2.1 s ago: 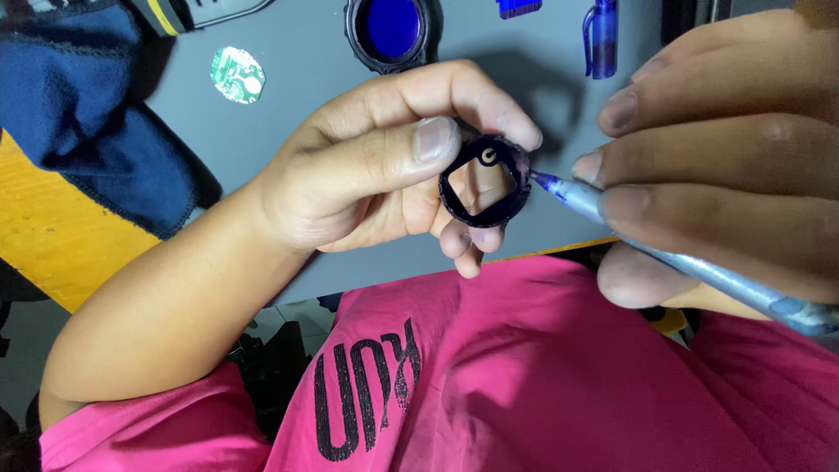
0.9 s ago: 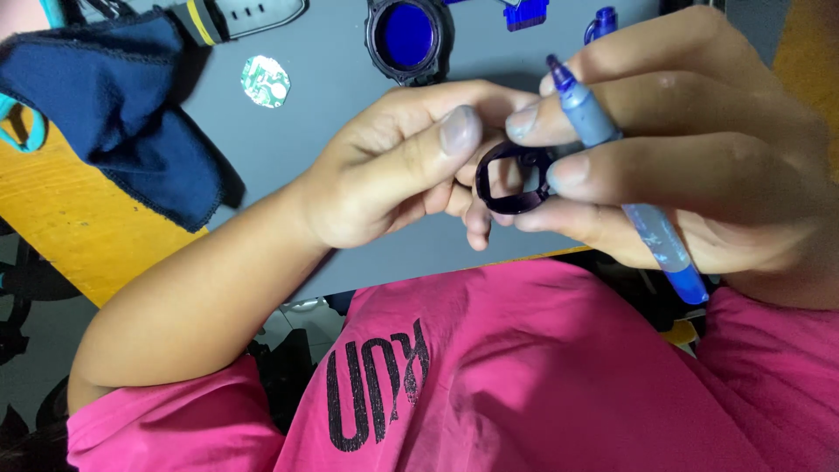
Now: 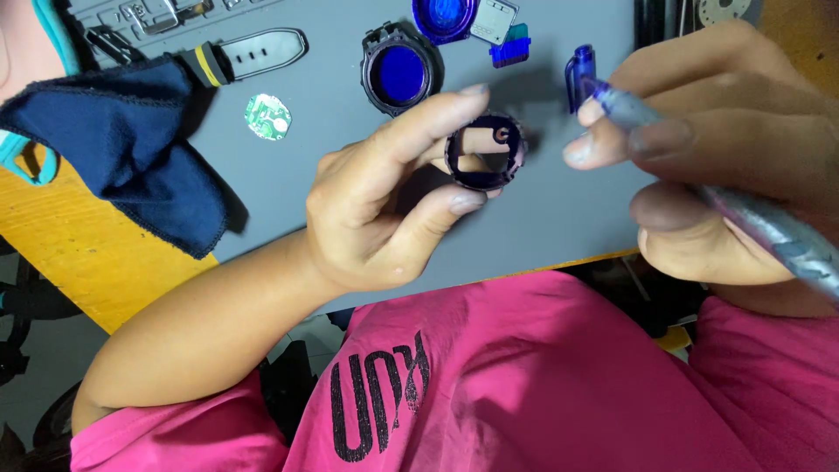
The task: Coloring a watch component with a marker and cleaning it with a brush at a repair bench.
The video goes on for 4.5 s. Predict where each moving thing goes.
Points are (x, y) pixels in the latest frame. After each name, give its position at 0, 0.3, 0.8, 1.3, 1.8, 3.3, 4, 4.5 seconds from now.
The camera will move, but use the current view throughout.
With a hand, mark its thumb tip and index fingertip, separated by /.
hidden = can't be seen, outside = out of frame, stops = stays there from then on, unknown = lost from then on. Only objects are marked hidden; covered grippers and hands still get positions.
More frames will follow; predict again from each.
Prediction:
dark round watch dial ring: (485, 152) (481, 136) (489, 152) (494, 151) (497, 158) (492, 149) (502, 174) (500, 172)
blue and silver marker: (728, 199) (723, 197) (699, 232) (699, 212) (701, 209) (712, 224) (706, 213) (690, 250)
left hand: (470, 187)/(461, 100) (464, 184)/(459, 80) (471, 185)/(483, 105) (474, 183)/(486, 104) (471, 189)/(492, 113) (456, 170)/(513, 104) (475, 205)/(503, 127) (476, 202)/(498, 125)
right hand: (642, 188)/(643, 145) (676, 212)/(656, 165) (610, 249)/(600, 182) (622, 217)/(610, 168) (625, 213)/(624, 160) (657, 245)/(643, 188) (633, 220)/(616, 177) (586, 232)/(602, 188)

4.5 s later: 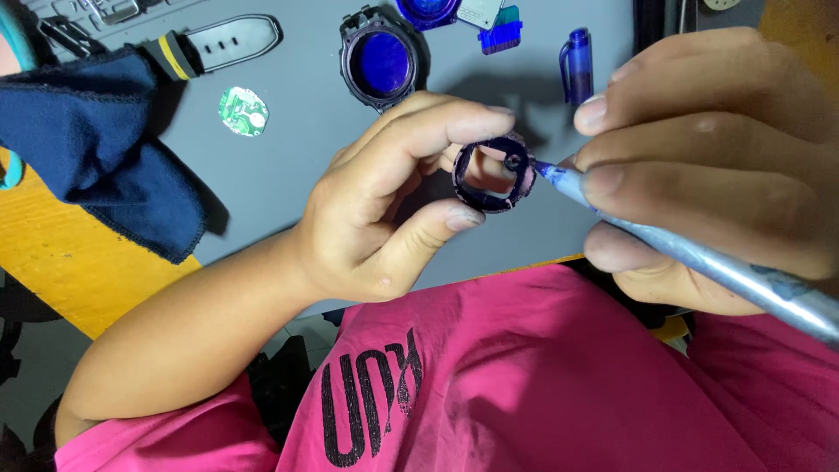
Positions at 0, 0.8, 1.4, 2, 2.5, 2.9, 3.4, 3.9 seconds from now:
dark round watch dial ring: (494, 173) (499, 181) (509, 194) (479, 158) (475, 136) (477, 134) (485, 167) (504, 173)
blue and silver marker: (708, 260) (710, 230) (727, 181) (748, 167) (749, 211) (739, 210) (679, 143) (659, 179)
left hand: (468, 207)/(491, 119) (468, 205)/(502, 129) (474, 221)/(517, 156) (461, 198)/(475, 95) (452, 183)/(471, 73) (455, 186)/(472, 74) (472, 213)/(465, 107) (490, 220)/(482, 119)
right hand: (590, 236)/(609, 189) (612, 231)/(611, 172) (627, 189)/(595, 157) (674, 177)/(612, 136) (595, 196)/(592, 139) (585, 195)/(580, 134) (570, 173)/(600, 87) (528, 205)/(607, 138)

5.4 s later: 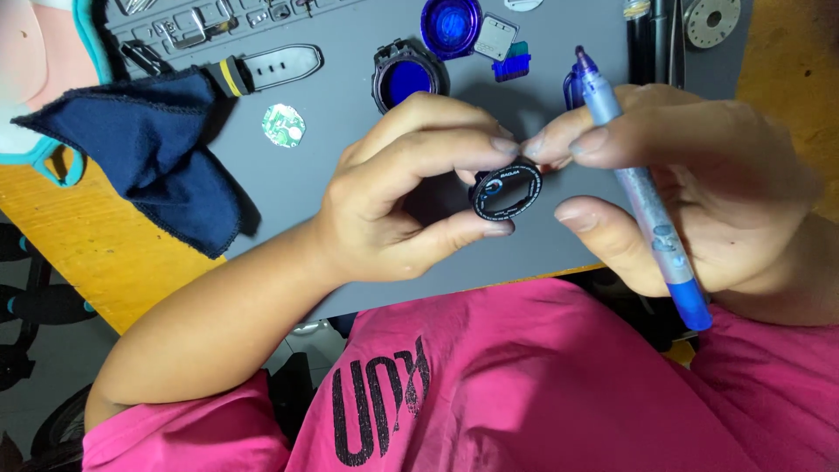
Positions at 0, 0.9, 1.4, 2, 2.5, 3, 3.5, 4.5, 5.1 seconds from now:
dark round watch dial ring: (506, 190) (507, 175) (512, 176) (516, 177) (515, 178) (516, 177) (516, 176) (507, 167) (503, 164)
blue and silver marker: (641, 193) (708, 213) (696, 210) (691, 224) (694, 225) (691, 224) (696, 227) (687, 242) (669, 255)
left hand: (507, 224)/(503, 149) (507, 199)/(496, 135) (506, 192)/(503, 140) (510, 194)/(512, 139) (511, 195)/(508, 144) (511, 191)/(509, 140) (516, 194)/(503, 137) (513, 193)/(492, 124) (511, 195)/(483, 126)
right hand: (566, 208)/(593, 146) (646, 222)/(630, 164) (651, 207)/(617, 189) (614, 214)/(602, 175) (609, 205)/(595, 178) (610, 204)/(606, 174) (620, 204)/(609, 179) (597, 212)/(601, 187) (578, 226)/(584, 198)

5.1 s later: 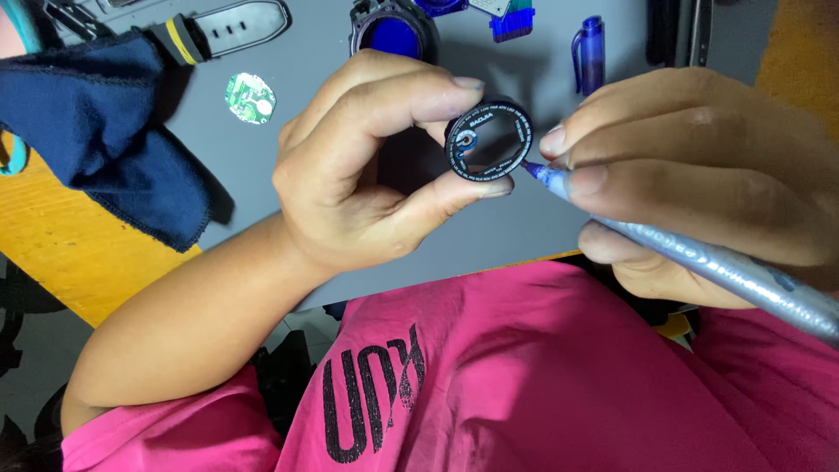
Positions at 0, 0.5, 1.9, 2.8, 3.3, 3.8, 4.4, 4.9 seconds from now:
dark round watch dial ring: (489, 140) (485, 140) (485, 130) (483, 129) (476, 126) (466, 125) (473, 130) (478, 134)
blue and silver marker: (695, 254) (677, 257) (639, 262) (624, 287) (613, 300) (610, 279) (621, 263) (625, 249)
left hand: (500, 179)/(462, 92) (504, 174)/(452, 100) (494, 153)/(455, 96) (478, 141)/(449, 109) (471, 144)/(447, 115) (449, 143)/(451, 115) (461, 136)/(457, 123) (471, 142)/(466, 121)
right hand: (581, 215)/(589, 183) (561, 221)/(570, 189) (534, 233)/(537, 192) (520, 236)/(522, 195) (508, 226)/(508, 191) (505, 216)/(508, 179) (525, 197)/(527, 166) (530, 198)/(535, 168)

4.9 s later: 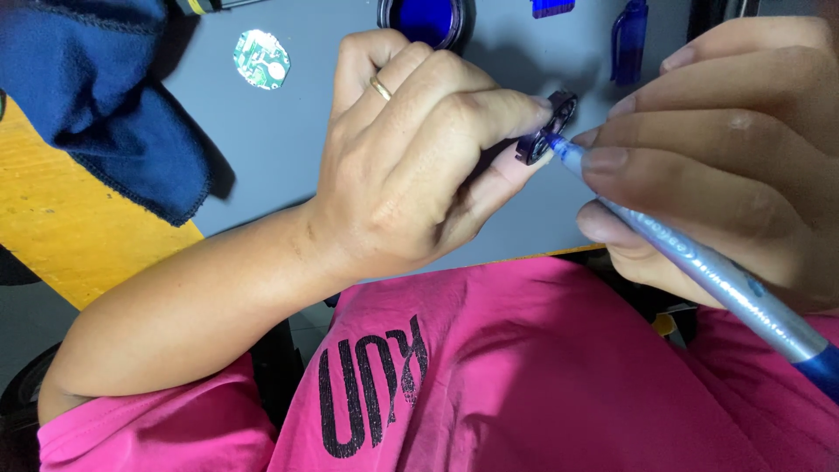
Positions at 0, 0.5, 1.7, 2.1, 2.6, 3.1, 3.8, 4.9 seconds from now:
dark round watch dial ring: (547, 127) (550, 127) (530, 188) (542, 227) (542, 194) (538, 155) (551, 150) (551, 160)
blue and silver marker: (701, 266) (711, 254) outside (792, 257) (762, 243) (713, 206) (727, 187) (739, 178)
left hand: (540, 136)/(531, 110) (540, 136)/(539, 109) (541, 238)/(512, 116) (543, 261)/(526, 170) (545, 236)/(521, 140) (529, 179)/(531, 106) (544, 178)/(534, 93) (553, 193)/(531, 106)
right hand: (583, 201)/(603, 169) (599, 196)/(607, 161) (800, 141)/(738, 89) (663, 227)/(728, 158) (631, 232)/(698, 149) (564, 206)/(664, 155) (594, 176)/(680, 127) (609, 181)/(679, 116)

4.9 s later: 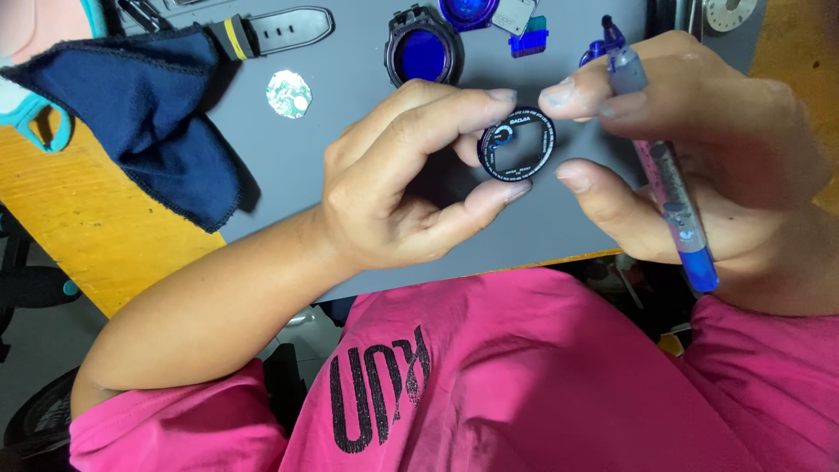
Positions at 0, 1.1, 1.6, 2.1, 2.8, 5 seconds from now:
dark round watch dial ring: (516, 144) (504, 151) (479, 179) (511, 158) hidden (502, 159)
blue and silver marker: (658, 157) (618, 200) (694, 70) (649, 56) (632, 146) (730, 43)
translucent blue marker cap: (594, 54) (594, 54) (594, 54) (594, 54) (545, 162) outside
left hand: (522, 173)/(497, 103) (511, 180)/(498, 108) (464, 242)/(487, 155) (486, 187)/(506, 134) (529, 160)/(541, 122) unknown
right hand: (568, 169)/(608, 112) (530, 213)/(571, 175) (660, 7)/outside (585, 104)/(620, 0) (512, 178)/(584, 147) (671, 14)/outside

